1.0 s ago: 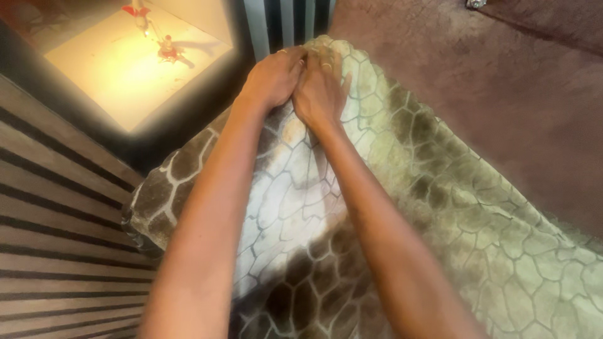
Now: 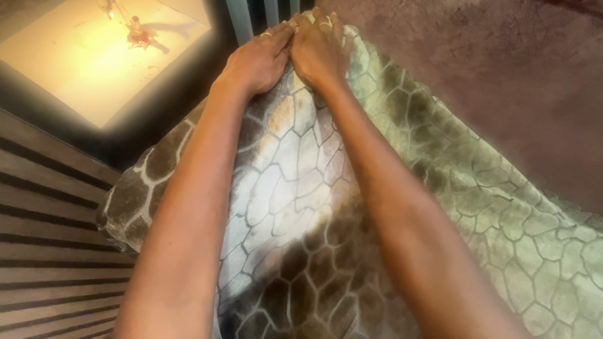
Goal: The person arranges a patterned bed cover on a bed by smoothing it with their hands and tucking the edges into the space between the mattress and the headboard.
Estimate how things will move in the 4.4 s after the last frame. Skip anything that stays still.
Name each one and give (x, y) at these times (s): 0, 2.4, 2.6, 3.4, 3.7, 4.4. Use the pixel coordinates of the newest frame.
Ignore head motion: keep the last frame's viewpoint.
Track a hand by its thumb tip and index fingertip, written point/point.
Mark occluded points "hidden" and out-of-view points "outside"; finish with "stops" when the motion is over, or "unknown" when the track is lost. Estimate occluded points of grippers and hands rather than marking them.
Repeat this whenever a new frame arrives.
stone-patterned bed cover: (334, 207) (322, 202) (325, 205) (338, 211) (344, 221) (344, 234)
left hand: (285, 50)/(289, 25) (301, 66)/(287, 26) (296, 59)/(288, 27) (252, 30)/(244, 41) (280, 92)/(247, 64) (190, 135)/(163, 134)
right hand: (300, 32)/(298, 14) (311, 23)/(313, 18) (308, 16)/(316, 17) (266, 55)/(263, 36) (275, 57)/(270, 39) (280, 54)/(278, 43)

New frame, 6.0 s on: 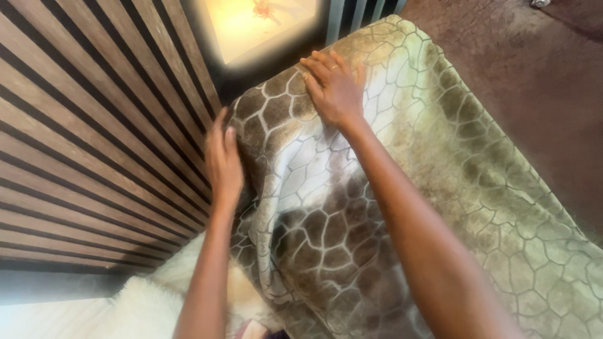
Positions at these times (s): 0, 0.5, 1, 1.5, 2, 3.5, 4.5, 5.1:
left hand: (232, 130)/(220, 112) (250, 168)/(237, 149) (244, 162)/(243, 154) (247, 156)/(245, 154) (227, 152)/(226, 154) (205, 115)/(201, 111) (194, 74)/(196, 65) (220, 121)/(217, 101)

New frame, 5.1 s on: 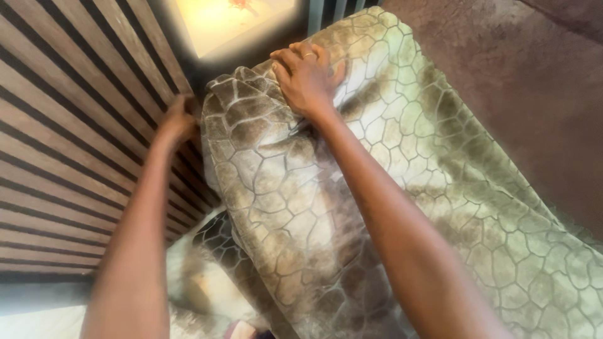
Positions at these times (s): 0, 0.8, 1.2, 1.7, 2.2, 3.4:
stone-patterned bed cover: (382, 188) (382, 212) (395, 230) (388, 221) (373, 201) (363, 178)
left hand: (196, 120)/(192, 99) (202, 203)/(208, 209) (234, 152)/(199, 120) (330, 89)/(311, 55) (338, 58)/(320, 47) (344, 43)/(322, 31)
right hand: (275, 66)/(274, 57) (279, 94)/(276, 70) (305, 130)/(303, 95) (405, 104)/(416, 85) (400, 38)/(409, 28) (402, 19)/(410, 8)

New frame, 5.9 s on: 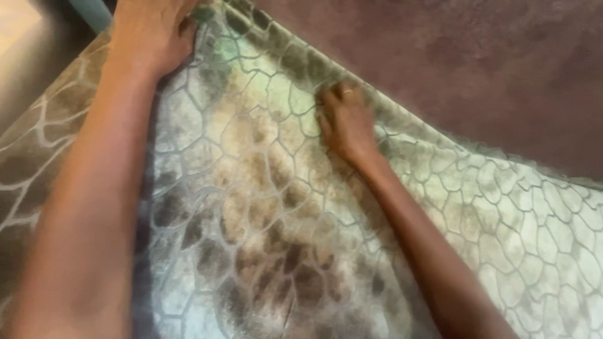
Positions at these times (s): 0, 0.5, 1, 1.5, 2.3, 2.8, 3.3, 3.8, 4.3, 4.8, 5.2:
stone-patterned bed cover: (292, 202) (316, 215) (341, 223) (346, 225) (348, 226) (350, 229) (350, 232) (347, 233) (347, 235) (362, 244) (368, 244)
left hand: (197, 25)/(192, 4) (223, 67)/(258, 39) (257, 57)/(263, 39) (269, 58)/(260, 44) (270, 65)/(266, 54) (291, 89)/(269, 75) (294, 77)/(274, 43) (343, 139)/(329, 115) (317, 105)/(303, 96) (313, 114)/(298, 105) (400, 162)/(395, 140)
right hand: (318, 116)/(320, 96) (366, 144)/(370, 125) (412, 156)/(423, 142) (406, 149)/(412, 144) (398, 147)/(413, 141) (386, 145)/(406, 161) (386, 145)/(403, 163) (387, 146)/(405, 163) (394, 144)/(409, 167) (393, 142)/(406, 167) (412, 140)/(410, 153)

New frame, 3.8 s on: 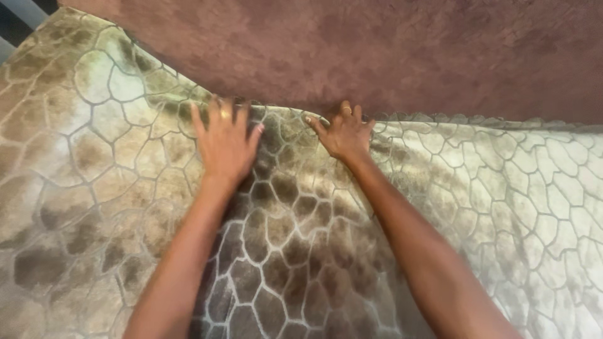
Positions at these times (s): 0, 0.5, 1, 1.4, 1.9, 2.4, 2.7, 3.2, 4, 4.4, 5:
stone-patterned bed cover: (292, 212) (296, 214) (312, 217) (316, 216) (328, 222) (338, 226) (338, 222) (333, 226) (322, 231) (305, 238) (283, 238)
left hand: (260, 124)/(241, 104) (232, 96)/(217, 90) (231, 106)/(215, 100) (323, 132)/(316, 112) (332, 131)/(312, 114) (330, 130)/(311, 116) (342, 140)/(327, 120) (398, 146)/(375, 127) (365, 198)/(350, 170) (290, 169)/(282, 140) (287, 169)/(276, 142)
right hand: (308, 120)/(334, 131) (314, 116)/(337, 134) (313, 114)/(335, 135) (331, 108)/(335, 120) (344, 135)/(356, 128) (401, 128)/(411, 124) (399, 127)/(409, 125) (400, 128)/(409, 123) (412, 125)/(415, 122) (389, 131)/(400, 118) (299, 197)/(302, 167)

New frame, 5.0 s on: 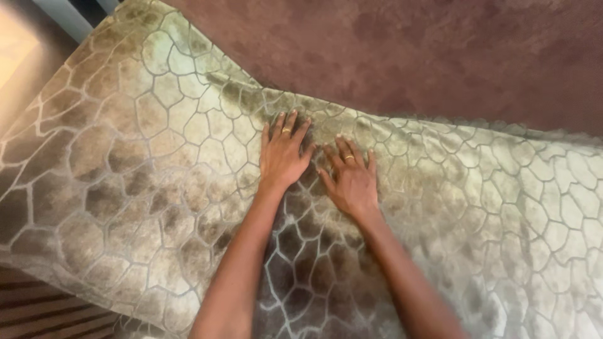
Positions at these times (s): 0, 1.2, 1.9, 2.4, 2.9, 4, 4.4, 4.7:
stone-patterned bed cover: (301, 207) (286, 216) (276, 211) (282, 210) (296, 206) (302, 196) stops
left hand: (313, 147)/(306, 121) (271, 314)/(252, 275) (251, 308)/(227, 280) (316, 213)/(306, 182) (313, 167)/(307, 139) (317, 120)/(304, 98) stops
right hand: (320, 172)/(327, 146) (317, 173)/(324, 147) (316, 172)/(323, 146) (318, 168)/(324, 142) (322, 167)/(327, 144) (324, 129)/(330, 108) (324, 123)/(333, 104) (323, 120)/(337, 105)

